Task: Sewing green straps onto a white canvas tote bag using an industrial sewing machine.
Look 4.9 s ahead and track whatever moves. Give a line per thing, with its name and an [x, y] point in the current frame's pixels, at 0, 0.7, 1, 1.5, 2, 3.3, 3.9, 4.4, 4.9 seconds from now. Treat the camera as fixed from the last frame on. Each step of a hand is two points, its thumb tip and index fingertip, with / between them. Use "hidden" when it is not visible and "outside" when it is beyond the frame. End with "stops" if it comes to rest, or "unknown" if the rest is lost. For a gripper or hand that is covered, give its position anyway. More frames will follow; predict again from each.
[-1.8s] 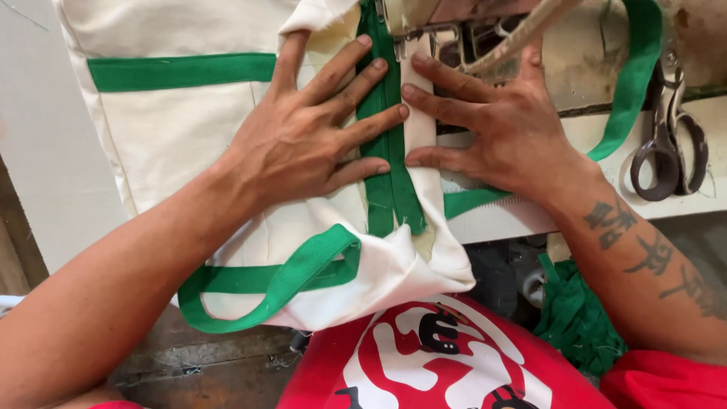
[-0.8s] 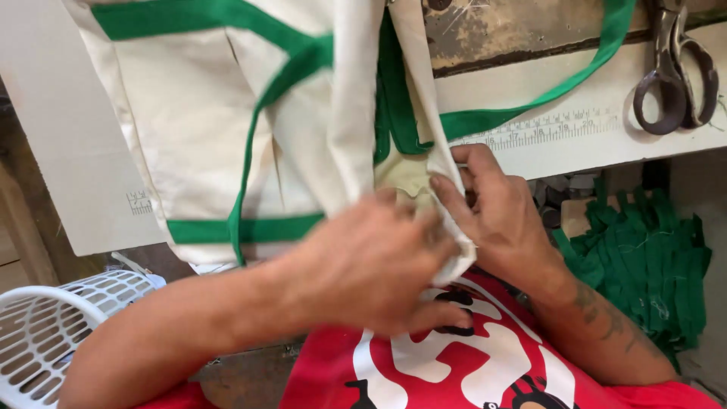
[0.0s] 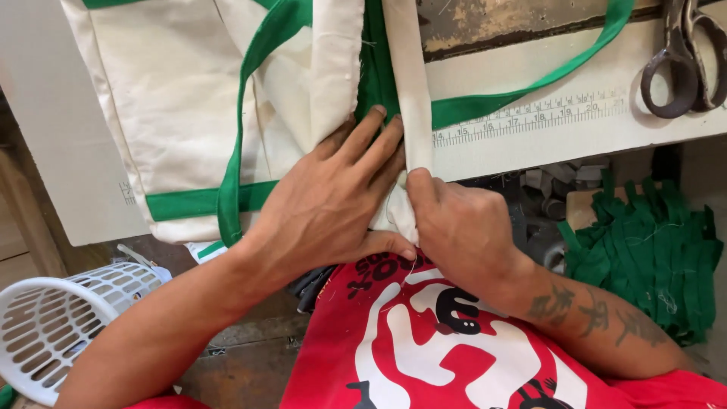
white canvas tote bag with green handles: [261, 114] [260, 118] [252, 112] [254, 103] [249, 88] [267, 80] [260, 78] [264, 75] [259, 81]
left hand: [423, 258]/[404, 139] [390, 152]/[388, 148] [411, 140]/[408, 80] [397, 130]/[404, 84] [396, 118]/[400, 75] [445, 213]/[460, 200] [369, 81]/[385, 55] [370, 108]/[388, 59] [371, 101]/[376, 64]
right hand: [420, 196]/[427, 196] [445, 197]/[434, 192] [432, 195]/[424, 176] [408, 136]/[400, 60] [409, 128]/[390, 59] [411, 128]/[444, 93] [423, 127]/[428, 140] [413, 132]/[413, 120] [417, 136]/[420, 133]

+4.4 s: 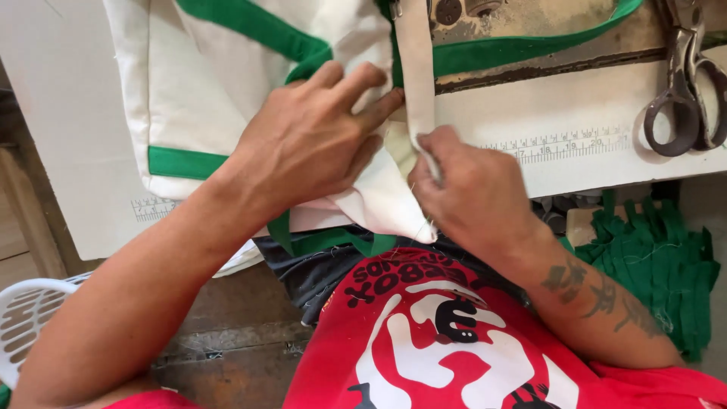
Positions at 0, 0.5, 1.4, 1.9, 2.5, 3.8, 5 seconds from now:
white canvas tote bag with green handles: [278, 102] [272, 107] [274, 97] [269, 92] [271, 92] [251, 54] [233, 96]
left hand: [380, 137]/[399, 91] [381, 131]/[388, 95] [365, 144]/[380, 100] [371, 103]/[352, 121] [371, 119]/[402, 86] [366, 98]/[397, 55] [377, 160]/[376, 82]
right hand: [421, 159]/[421, 147] [424, 162]/[427, 159] [412, 157]/[409, 98] [413, 157]/[411, 98] [411, 154]/[411, 100] [411, 78]/outside [448, 125]/[455, 146]

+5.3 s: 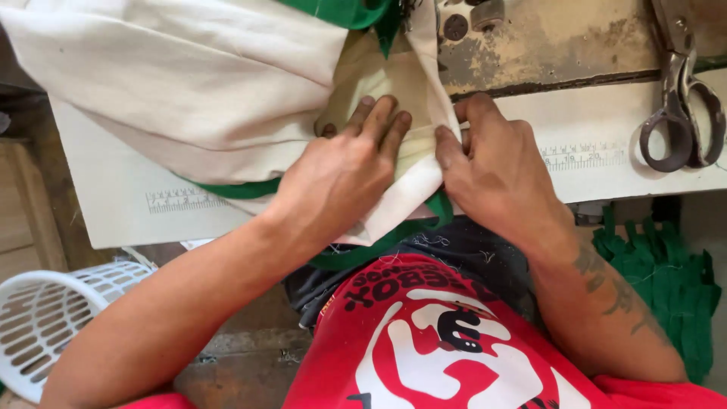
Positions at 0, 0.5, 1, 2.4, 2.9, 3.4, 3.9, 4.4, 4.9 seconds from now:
white canvas tote bag with green handles: [239, 97] [235, 84] [229, 67] [220, 109] [292, 159] [297, 151] [286, 140] [290, 152] [261, 138]
left hand: [372, 155]/[403, 110] [403, 126]/[421, 73] [392, 129]/[411, 80] [328, 243]/[345, 253] [454, 139]/[433, 116] [413, 114]/[408, 116] [399, 148]/[425, 99] [457, 186]/[427, 77] [389, 162]/[391, 98]
right hand: [443, 130]/[454, 125] [446, 165]/[442, 147] [412, 120]/[416, 58] [486, 194]/[490, 167] [451, 155]/[472, 172] [467, 168]/[480, 162] [426, 195]/[422, 193] [581, 61]/[549, 65] [415, 137]/[409, 85]

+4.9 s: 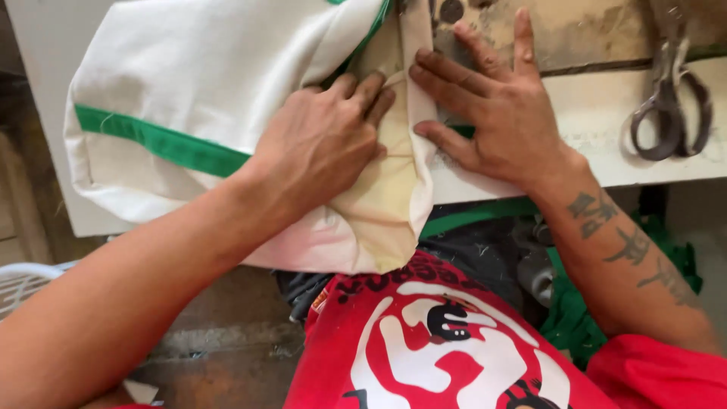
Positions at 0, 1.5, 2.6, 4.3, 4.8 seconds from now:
white canvas tote bag with green handles: [256, 125] [227, 85] [328, 163] [304, 156] [275, 159]
left hand: [386, 151]/[389, 85] [371, 76]/[384, 40] [412, 129]/[385, 93] [382, 129]/[413, 59] [298, 175]/[251, 143]
right hand: [414, 125]/[408, 72] [435, 76]/outside [443, 199]/[473, 181] [414, 120]/[416, 51] unknown

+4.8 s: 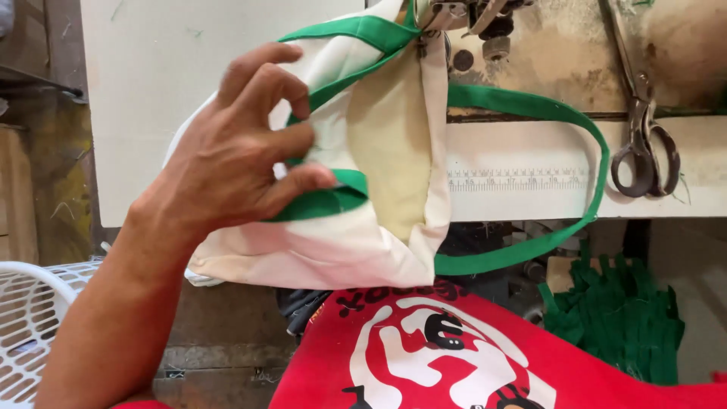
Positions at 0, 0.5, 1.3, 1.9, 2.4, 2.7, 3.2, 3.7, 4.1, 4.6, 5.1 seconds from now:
white canvas tote bag with green handles: [318, 165] [313, 162] [336, 184] [327, 174] [332, 186] [331, 202] [311, 232] [300, 231] [317, 221] [330, 208] [338, 207]
green fabric strip: hidden hidden hidden [369, 266] [426, 192] [416, 198] [405, 198] [370, 225] [403, 211] [431, 217] [431, 216]
left hand: [338, 179]/[297, 151] [355, 133]/[300, 101] [332, 98]/[320, 95] [338, 91]/[313, 83] [354, 243]/[386, 223] [370, 242]/[352, 260] [403, 231]/[367, 220] [374, 202]/[360, 205] [388, 222]/[376, 217] [417, 251]/[403, 255] [423, 235]/[408, 251]

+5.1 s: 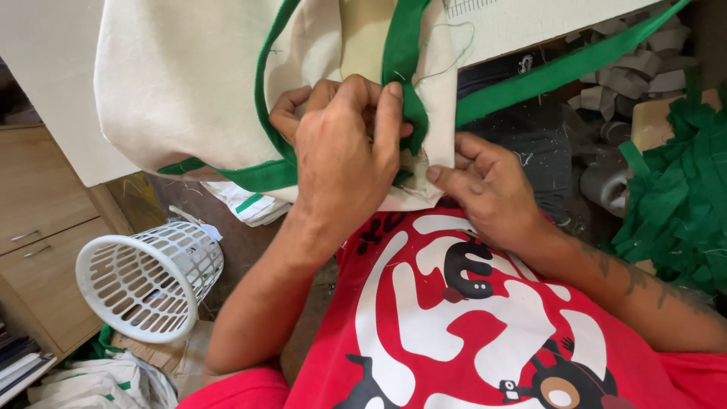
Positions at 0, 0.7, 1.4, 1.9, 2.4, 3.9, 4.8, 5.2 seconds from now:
white canvas tote bag with green handles: [278, 85] [279, 84] [278, 81] [273, 60] [274, 58] [232, 6] [226, 8] [223, 10]
green fabric strip: [402, 57] [426, 61] [413, 55] [410, 11] [393, 7] outside outside outside
left hand: [397, 90]/[384, 120] [397, 135]/[388, 140] [413, 126]/[390, 124] outside unknown
right hand: [430, 169]/[420, 143] [425, 156]/[419, 148] [425, 145]/[422, 150] [423, 140]/[422, 156] [423, 146]/[414, 149] outside outside outside

